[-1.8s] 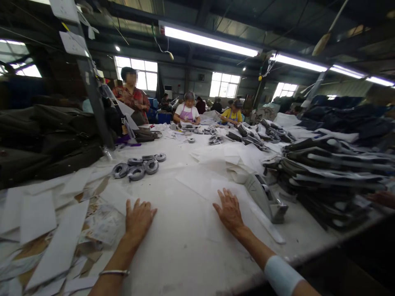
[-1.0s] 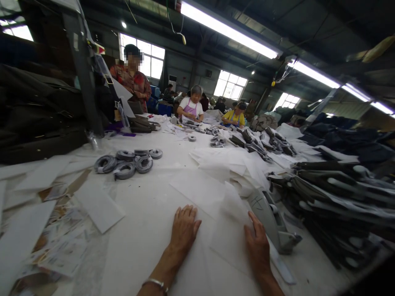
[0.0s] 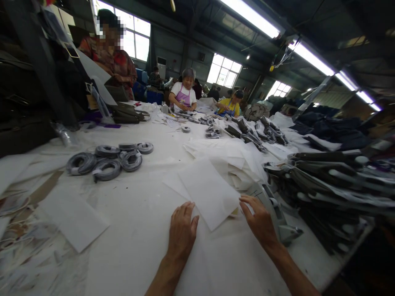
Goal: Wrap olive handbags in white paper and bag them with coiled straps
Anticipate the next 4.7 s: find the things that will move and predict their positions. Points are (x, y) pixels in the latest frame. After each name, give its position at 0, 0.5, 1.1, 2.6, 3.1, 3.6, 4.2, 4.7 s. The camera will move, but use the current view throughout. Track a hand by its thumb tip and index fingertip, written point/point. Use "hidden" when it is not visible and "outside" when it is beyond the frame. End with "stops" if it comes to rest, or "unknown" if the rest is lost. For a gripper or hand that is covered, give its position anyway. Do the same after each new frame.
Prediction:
white wrapping sheet: (209, 192) (209, 192) (209, 192) (219, 156) (247, 146) (253, 155) (248, 154) (248, 154)
right hand: (243, 204)/(240, 200) (225, 209)/(222, 197) (248, 203)/(247, 204) (214, 161)/(217, 159) (261, 148)/(266, 138) (236, 158)/(236, 155) (201, 219)/(194, 216) (200, 220)/(196, 215)

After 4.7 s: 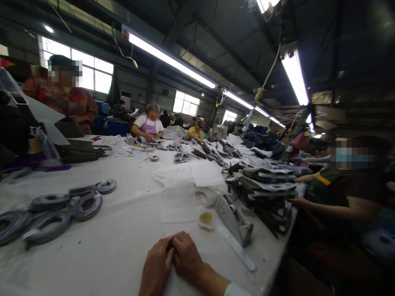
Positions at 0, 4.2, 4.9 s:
olive handbag: (80, 150) (90, 147) (130, 164)
left hand: (170, 249)/(175, 238) (95, 145)/(93, 149) (122, 131)/(127, 134)
right hand: (173, 252)/(168, 248) (130, 187)/(129, 184) (141, 178)/(138, 179)

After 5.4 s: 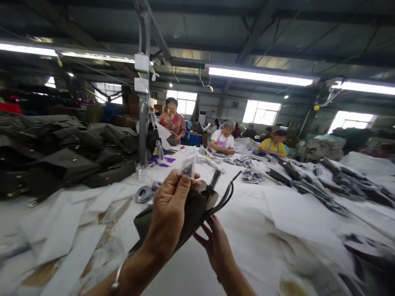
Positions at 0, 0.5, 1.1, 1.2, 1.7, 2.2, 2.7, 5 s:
olive handbag: (188, 214) outside outside outside outside outside outside outside
left hand: (190, 175)/(194, 175) (235, 288)/(237, 267) (190, 264)/(193, 243) (189, 274)/(193, 256) (173, 263)/(170, 252) (171, 268)/(168, 259) outside unknown
right hand: (209, 214)/(205, 208) outside outside/(216, 280) (234, 295)/outside (241, 280)/(243, 284) (234, 263)/(239, 262) outside (259, 228)/(261, 227)

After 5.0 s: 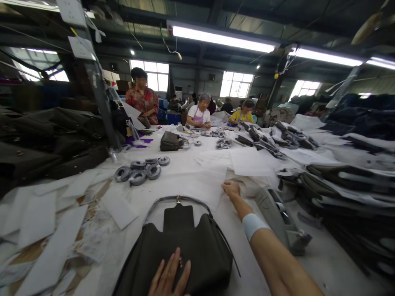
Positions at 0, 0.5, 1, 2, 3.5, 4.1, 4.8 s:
white wrapping sheet: (214, 189) (214, 189) (214, 180) (178, 246) (180, 243) (174, 255) (183, 253)

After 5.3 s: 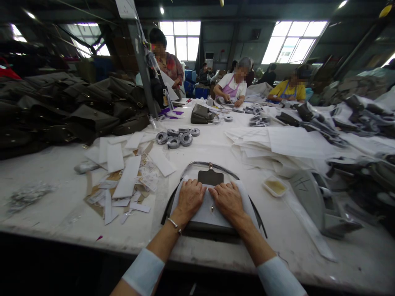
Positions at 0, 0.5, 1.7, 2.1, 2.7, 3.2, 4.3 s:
white wrapping sheet: (210, 204) (211, 205) (212, 206) (209, 213) (208, 205) stops
left hand: (205, 187)/(201, 190) (204, 184)/(201, 189) (204, 186)/(200, 187) (192, 185)/(198, 182) (209, 208)/(215, 216) (213, 235)/(217, 218) (213, 237)/(216, 221)
right hand: (210, 189)/(214, 193) (212, 185)/(217, 193) (221, 176)/(220, 172) (210, 192)/(216, 196) (212, 197)/(209, 192) (211, 198)/(209, 194) (214, 211)/(213, 214)

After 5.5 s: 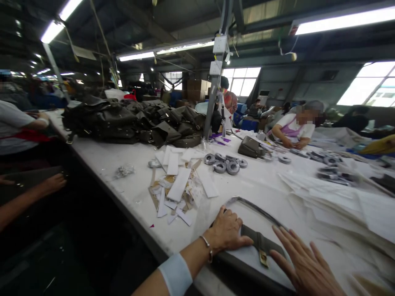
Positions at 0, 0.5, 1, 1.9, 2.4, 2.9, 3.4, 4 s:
olive handbag: (256, 251) (255, 256) (261, 260) stops
white foam strip: (207, 182) (207, 182) (208, 188) (277, 264) (252, 256) (252, 264) (250, 260) (250, 262)
left hand: (255, 246)/(240, 226) (259, 277)/(257, 240) (223, 188)/(218, 184) (238, 241)/(265, 243) (241, 264)/(265, 265) (245, 272)/(265, 273) (258, 288)/(272, 273) (258, 289)/(270, 275)
right hand: (277, 265)/(267, 248) (258, 278)/(257, 249) unknown

